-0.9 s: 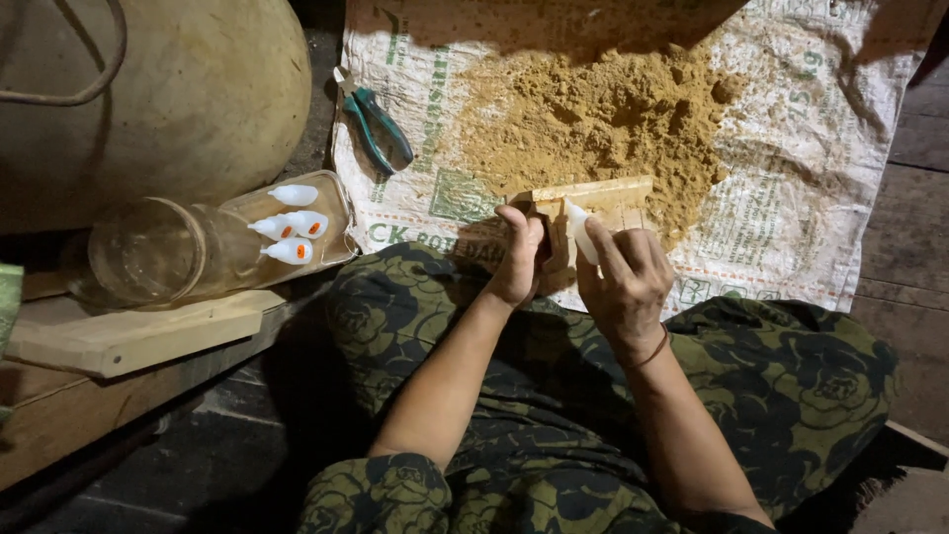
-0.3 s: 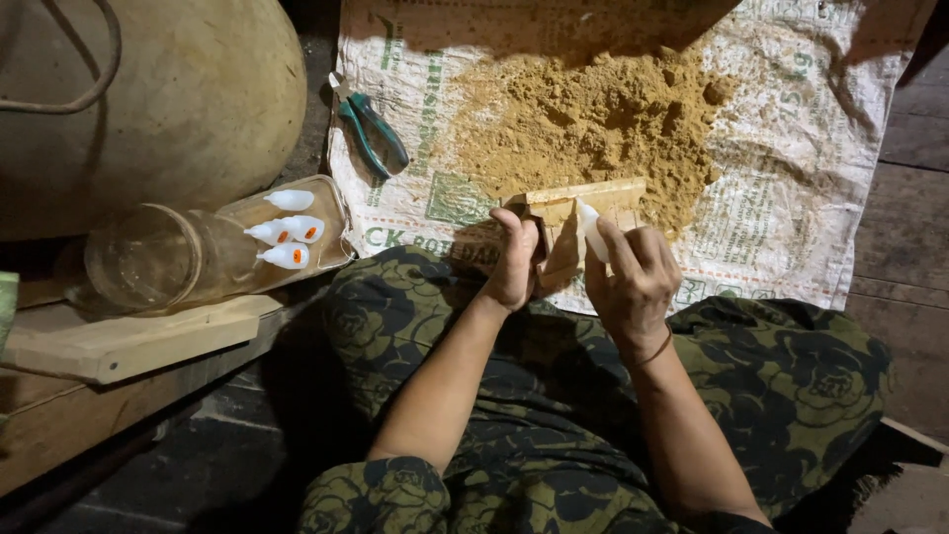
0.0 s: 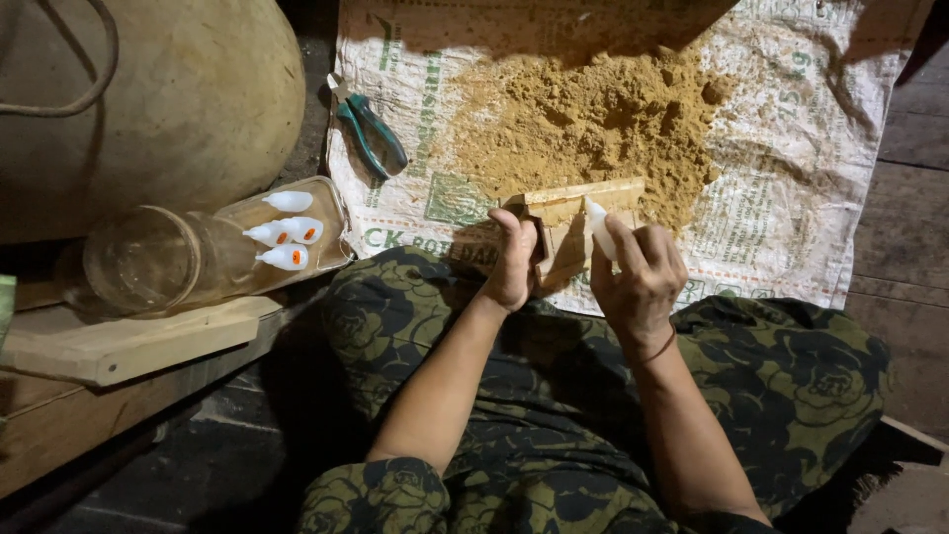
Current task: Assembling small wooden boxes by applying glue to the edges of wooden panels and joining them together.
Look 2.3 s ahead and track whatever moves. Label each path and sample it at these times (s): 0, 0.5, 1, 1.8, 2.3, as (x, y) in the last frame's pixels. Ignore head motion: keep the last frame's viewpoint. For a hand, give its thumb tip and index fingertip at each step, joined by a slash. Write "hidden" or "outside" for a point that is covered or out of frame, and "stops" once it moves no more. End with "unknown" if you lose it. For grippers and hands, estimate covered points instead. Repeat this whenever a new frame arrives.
small white glue bottle: (602, 230) (613, 230) (623, 229) (636, 225) (646, 225)
left hand: (503, 212)/(552, 215) (502, 215)/(542, 203) stops
right hand: (606, 232)/(608, 223) (615, 232)/(617, 223) (623, 230)/(630, 220) (635, 225)/(642, 217) (646, 224)/(652, 215)

